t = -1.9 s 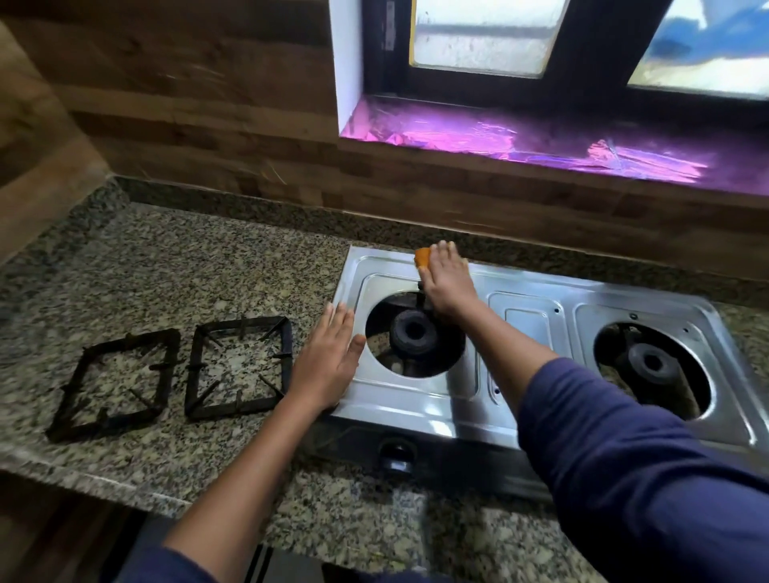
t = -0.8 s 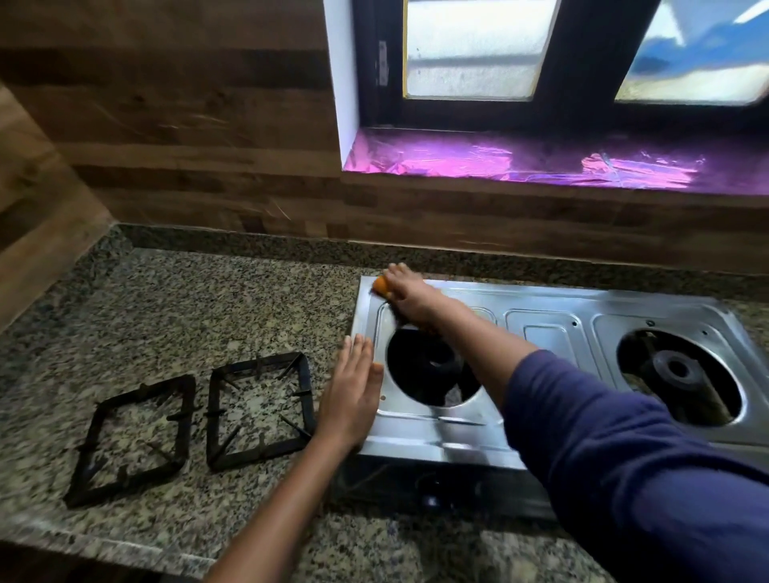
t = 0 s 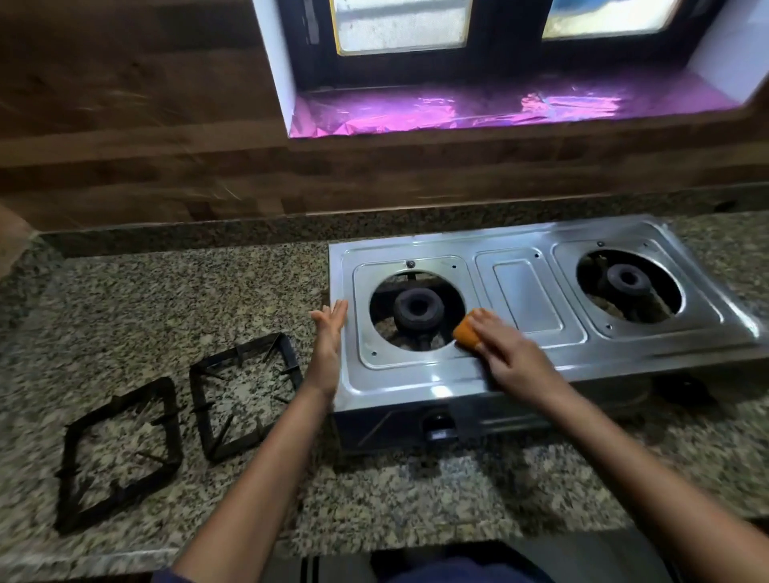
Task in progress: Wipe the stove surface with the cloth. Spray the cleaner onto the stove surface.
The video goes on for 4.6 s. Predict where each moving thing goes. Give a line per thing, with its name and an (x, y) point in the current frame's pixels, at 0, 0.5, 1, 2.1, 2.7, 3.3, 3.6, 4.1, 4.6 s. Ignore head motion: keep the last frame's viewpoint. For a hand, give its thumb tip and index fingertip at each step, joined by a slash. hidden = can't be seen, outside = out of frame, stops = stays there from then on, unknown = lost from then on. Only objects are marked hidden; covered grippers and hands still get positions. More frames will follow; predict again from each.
orange cloth: (470, 331) (418, 374) (697, 311) (507, 272) (745, 330) outside outside stops
left hand: (320, 304)/(351, 303) (413, 275)/(420, 279) (626, 301)/(595, 278) (551, 318)/(511, 296) (700, 348)/(647, 317) outside outside outside outside/(745, 330)
right hand: (478, 349)/(470, 319) (438, 392)/(415, 354) (709, 322)/(713, 294) (517, 284)/(499, 254) outside/(746, 322) outside outside outside outside

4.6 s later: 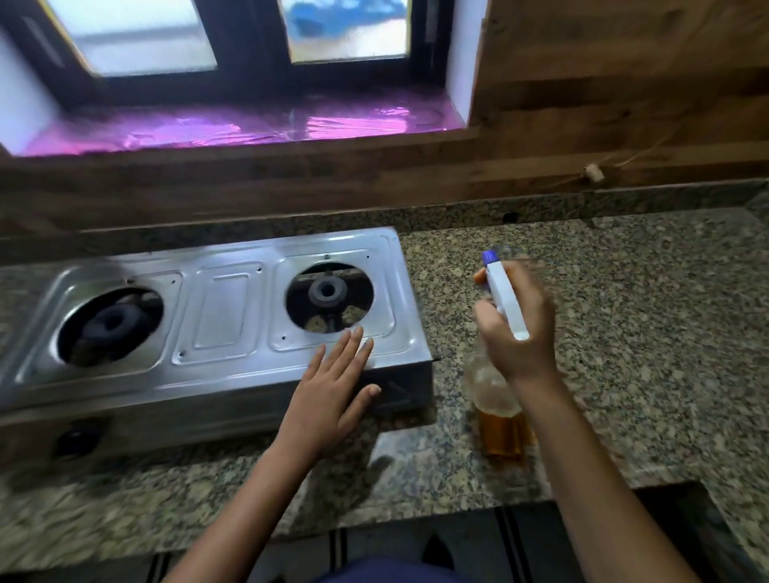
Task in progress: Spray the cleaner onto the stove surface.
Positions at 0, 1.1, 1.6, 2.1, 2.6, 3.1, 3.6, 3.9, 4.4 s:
clear spray bottle with white and blue nozzle: (497, 361) (141, 522) (134, 512) (107, 519) (81, 519) (83, 514) (95, 478) (98, 461) (112, 451)
left hand: (377, 382)/(369, 338) (24, 459)/(15, 410) (29, 461)/(15, 410) (24, 480)/outside (3, 479)/outside (3, 433)/outside (12, 378)/(11, 342) (11, 379)/(10, 342) (23, 378)/(17, 342)
right hand: (485, 301)/(480, 284) (65, 461)/(62, 460) (52, 449)/(68, 446) (18, 469)/(14, 471) outside outside/(3, 451) outside/(18, 409) (14, 393)/(27, 394) (31, 387)/(45, 384)

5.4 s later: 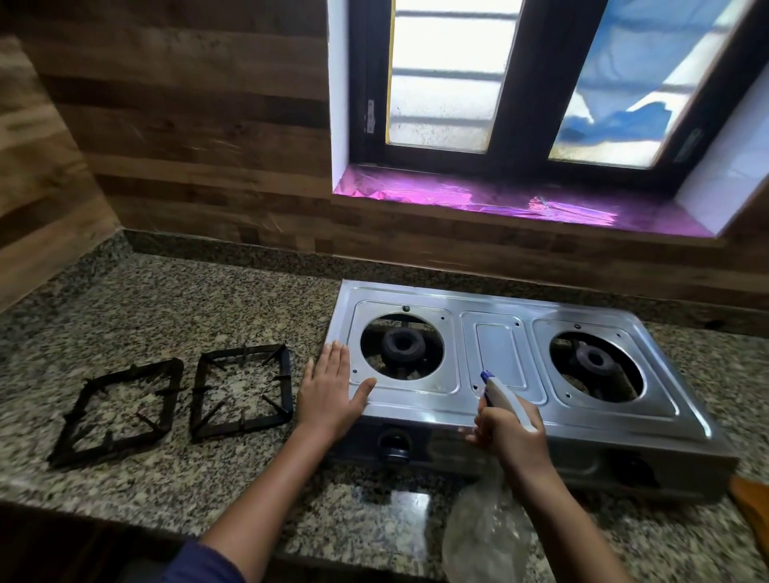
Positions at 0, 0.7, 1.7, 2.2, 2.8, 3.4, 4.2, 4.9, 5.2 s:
clear spray bottle with white and blue nozzle: (490, 495) (509, 512) (560, 564) (590, 555) (657, 573) (754, 582) outside (755, 482) (735, 451)
left hand: (373, 378)/(342, 343) (373, 379)/(342, 343) (465, 404)/(447, 361) (466, 403)/(447, 363) (488, 406)/(465, 366) (583, 406)/(553, 365) (593, 406)/(554, 364) stops
right hand: (482, 423)/(483, 421) (501, 439)/(499, 434) (533, 466)/(528, 463) (546, 449)/(540, 442) (608, 460)/(590, 444) (696, 465)/(691, 465) (755, 443)/(743, 428) (731, 395)/(725, 384) (726, 366)/(714, 354)

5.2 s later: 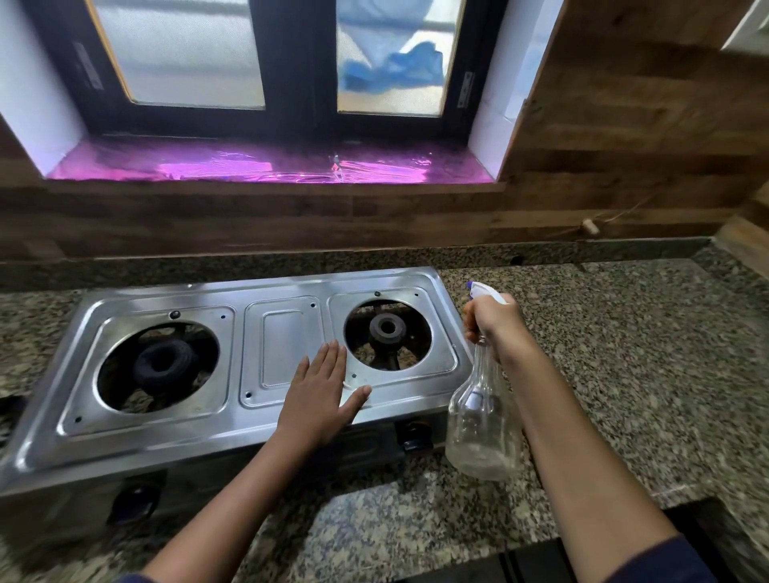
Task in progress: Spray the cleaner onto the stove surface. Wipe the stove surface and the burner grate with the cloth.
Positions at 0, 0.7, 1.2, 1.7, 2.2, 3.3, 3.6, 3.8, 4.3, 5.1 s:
orange cloth: (546, 441) (546, 441) (546, 441) (546, 441) (546, 441) (546, 441) (546, 441) (546, 441) (546, 441) (536, 419)
clear spray bottle with white and blue nozzle: (483, 397) (455, 403) (423, 413) (404, 435) (386, 468) (454, 533) (499, 528) (542, 476) (572, 347) (536, 342)
left hand: (368, 386)/(341, 342) (367, 384)/(341, 341) (364, 382)/(338, 342) (287, 387)/(262, 346) (278, 391)/(249, 352) (292, 391)/(262, 354) (404, 408)/(388, 362) (468, 415)/(457, 367) (495, 401)/(489, 362) (497, 401)/(489, 363)
right hand: (473, 316)/(467, 305) (431, 324)/(419, 313) (395, 339)/(383, 324) (354, 357)/(347, 347) (337, 398)/(321, 383) (413, 429)/(412, 436) (480, 435)/(474, 433) (548, 407)/(540, 388) (578, 293)/(581, 294) (525, 432)/(538, 417)

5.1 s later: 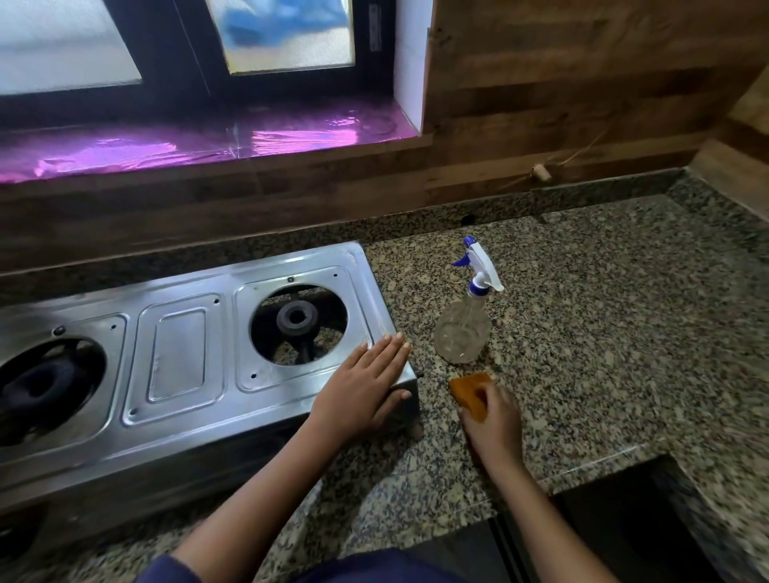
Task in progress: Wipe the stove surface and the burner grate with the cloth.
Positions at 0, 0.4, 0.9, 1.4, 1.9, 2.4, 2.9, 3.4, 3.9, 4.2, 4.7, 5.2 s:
orange cloth: (472, 394) (460, 383) (371, 364) (347, 297) (238, 368) (309, 346) (256, 373) (326, 278) (338, 303) (327, 261) (307, 245) (266, 260)
left hand: (408, 387)/(405, 344) (393, 388)/(391, 343) (291, 387)/(288, 346) (277, 385)/(267, 342) (169, 348)/(199, 324) (181, 356)/(208, 335) (224, 366)/(217, 342) (235, 375)/(224, 340) (241, 376)/(229, 349) (241, 360)/(231, 343) (241, 356)/(228, 323) (240, 355)/(227, 322)
right hand: (459, 410)/(474, 393) (479, 374)/(480, 363) (412, 333)/(408, 319) (350, 308)/(368, 281) (202, 395)/(214, 353) (316, 362)/(333, 322) (270, 391)/(273, 350) (332, 281)/(342, 255) (344, 315)/(357, 283) (332, 271)/(342, 246) (310, 244)/(318, 229) (269, 257)/(273, 233)

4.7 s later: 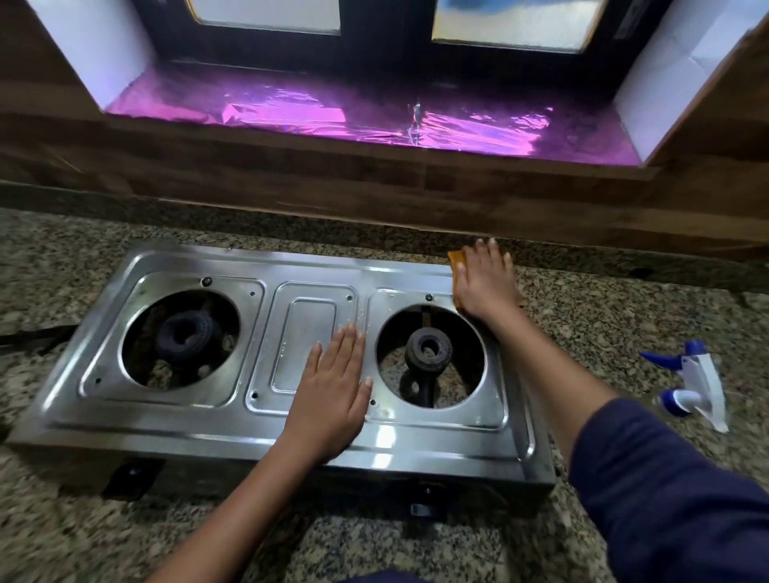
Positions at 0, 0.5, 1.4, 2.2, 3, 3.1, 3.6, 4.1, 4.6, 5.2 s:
orange cloth: (460, 267) (414, 272) (472, 278) (481, 299) (377, 420) (332, 404) (351, 266) (309, 268) (253, 263) (337, 295)
left hand: (367, 379)/(360, 333) (367, 378)/(359, 331) (366, 381)/(358, 336) (364, 383)/(359, 332) (298, 382)/(300, 341) (263, 383)/(272, 345) (267, 386)/(278, 349) (265, 387)/(278, 353) (227, 406)/(253, 369) (207, 403)/(232, 365)
right hand: (460, 264)/(470, 245) (414, 267)/(423, 239) (469, 278)/(493, 253) (484, 305)/(496, 272) (371, 451)/(387, 389) (319, 427)/(343, 376) (342, 271)/(366, 245) (306, 274)/(322, 243) (250, 279)/(264, 244) (330, 307)/(354, 276)

